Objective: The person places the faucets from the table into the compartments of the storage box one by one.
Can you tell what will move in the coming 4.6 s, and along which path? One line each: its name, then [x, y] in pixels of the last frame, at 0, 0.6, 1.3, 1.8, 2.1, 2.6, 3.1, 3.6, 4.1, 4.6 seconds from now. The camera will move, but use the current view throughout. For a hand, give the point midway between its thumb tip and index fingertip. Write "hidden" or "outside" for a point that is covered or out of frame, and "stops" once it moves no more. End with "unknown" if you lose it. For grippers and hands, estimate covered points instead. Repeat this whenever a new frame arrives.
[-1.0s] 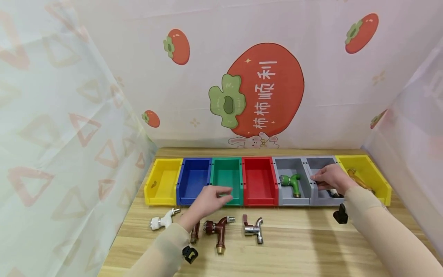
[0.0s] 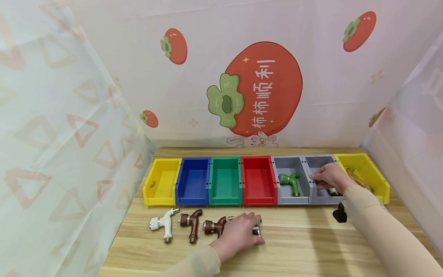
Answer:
silver faucet with lever handle: [255, 229] [257, 229] [257, 228] [258, 219] [258, 208] [259, 195] [259, 186] [257, 183] [257, 185] [255, 187]
left hand: [260, 231] [262, 239] [258, 240] [261, 226] [260, 216] [261, 202] [260, 194] [257, 191] [258, 195] [253, 199]

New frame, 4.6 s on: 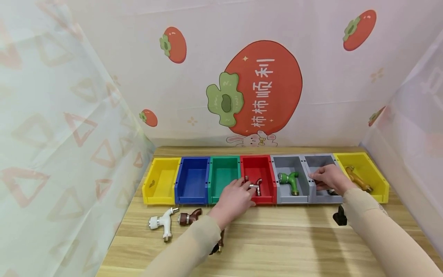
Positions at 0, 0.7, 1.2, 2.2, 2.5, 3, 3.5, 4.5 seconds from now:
brown faucet with silver nozzle: [220, 240] [220, 240] [220, 240] [218, 227] [218, 226] [218, 225] [222, 216] [223, 193]
left hand: [252, 198] [233, 225] [228, 242] [221, 245] [220, 246] [219, 242] [225, 229] [227, 206]

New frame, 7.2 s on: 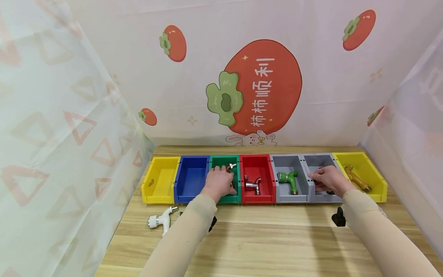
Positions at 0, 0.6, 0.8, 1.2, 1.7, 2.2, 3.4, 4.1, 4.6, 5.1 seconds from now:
brown faucet with curved spout: [192, 228] [192, 228] [192, 228] [192, 228] [192, 228] [192, 228] [193, 217] [194, 218] [195, 209] [195, 196]
left hand: [232, 185] [232, 185] [232, 186] [229, 185] [221, 193] [208, 216] [197, 232] [195, 229] [197, 219] [196, 206]

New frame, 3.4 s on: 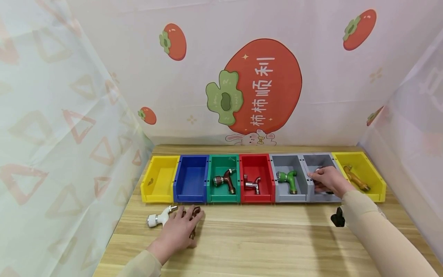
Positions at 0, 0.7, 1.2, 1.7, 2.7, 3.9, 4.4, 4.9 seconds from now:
brown faucet with curved spout: [193, 217] [193, 217] [195, 208] [195, 195] [197, 177] stops
left hand: [197, 231] [195, 228] [196, 218] [196, 205] [198, 184] [197, 181] [194, 182] [185, 188]

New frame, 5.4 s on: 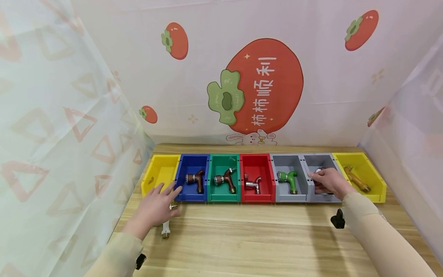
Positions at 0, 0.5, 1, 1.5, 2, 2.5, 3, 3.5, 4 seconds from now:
white plastic faucet: [165, 224] [165, 224] [165, 224] [165, 218] [166, 217] [163, 207] [161, 193] [159, 184] [161, 176]
left hand: [177, 201] [171, 215] [171, 223] [168, 226] [168, 226] [165, 213] [162, 201] [160, 192] [162, 183]

